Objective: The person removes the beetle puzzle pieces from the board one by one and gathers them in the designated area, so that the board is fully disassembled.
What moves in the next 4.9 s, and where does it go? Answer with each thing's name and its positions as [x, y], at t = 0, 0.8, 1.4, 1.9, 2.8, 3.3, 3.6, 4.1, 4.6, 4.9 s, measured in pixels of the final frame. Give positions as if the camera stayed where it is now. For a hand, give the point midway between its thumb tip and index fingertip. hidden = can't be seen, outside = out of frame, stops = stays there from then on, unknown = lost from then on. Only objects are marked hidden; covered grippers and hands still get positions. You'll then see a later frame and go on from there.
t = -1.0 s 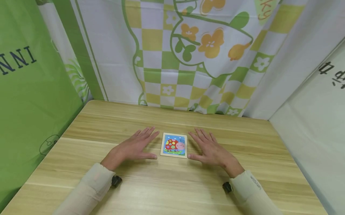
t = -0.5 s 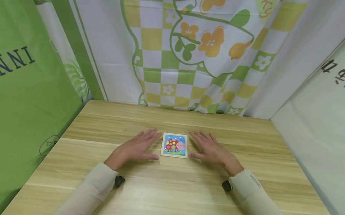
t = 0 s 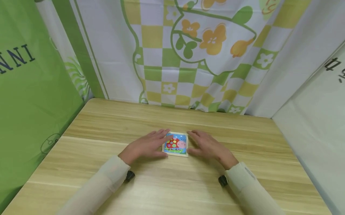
blue sky corner puzzle piece: [183, 138] [183, 138] [183, 138] [183, 138] [183, 138] [182, 137] [182, 137] [186, 136] [202, 135] [214, 135]
right hand: [190, 140] [186, 141] [186, 142] [186, 143] [186, 143] [187, 136] [188, 135] [191, 133] [207, 131] [218, 130]

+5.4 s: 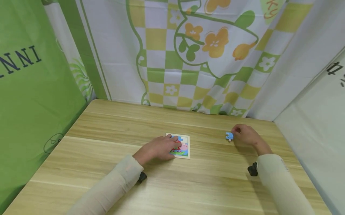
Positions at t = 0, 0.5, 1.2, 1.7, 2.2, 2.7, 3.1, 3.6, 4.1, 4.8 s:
right hand: [234, 132] [237, 133] [237, 134] [237, 134] [236, 133] [223, 129] [204, 132] [191, 139] [186, 142] [185, 142]

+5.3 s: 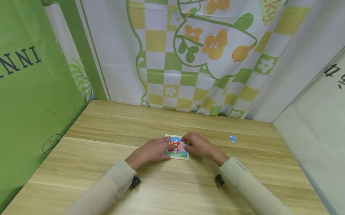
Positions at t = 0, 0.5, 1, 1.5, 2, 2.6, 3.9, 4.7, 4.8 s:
blue puzzle piece with red edge: [176, 140] [176, 140] [176, 140] [177, 140] [176, 140] [176, 140] [211, 136] [215, 135] [215, 135]
right hand: [185, 143] [185, 143] [184, 143] [183, 138] [183, 138] [181, 137] [215, 132] [219, 131] [219, 132]

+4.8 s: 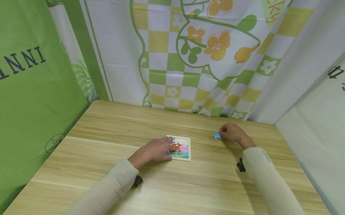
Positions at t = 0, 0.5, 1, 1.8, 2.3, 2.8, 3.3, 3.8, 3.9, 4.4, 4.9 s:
right hand: [221, 133] [221, 133] [221, 133] [209, 132] [189, 140] [181, 142] stops

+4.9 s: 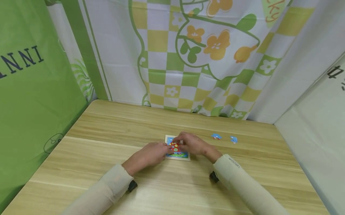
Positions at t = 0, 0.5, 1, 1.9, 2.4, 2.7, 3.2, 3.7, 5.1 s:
blue corner puzzle piece with yellow tab: [170, 140] [170, 140] [170, 140] [180, 137] [194, 134] [199, 134] stops
right hand: [178, 144] [179, 144] [176, 144] [184, 139] [199, 136] [204, 135] [205, 136] [205, 136] [188, 149]

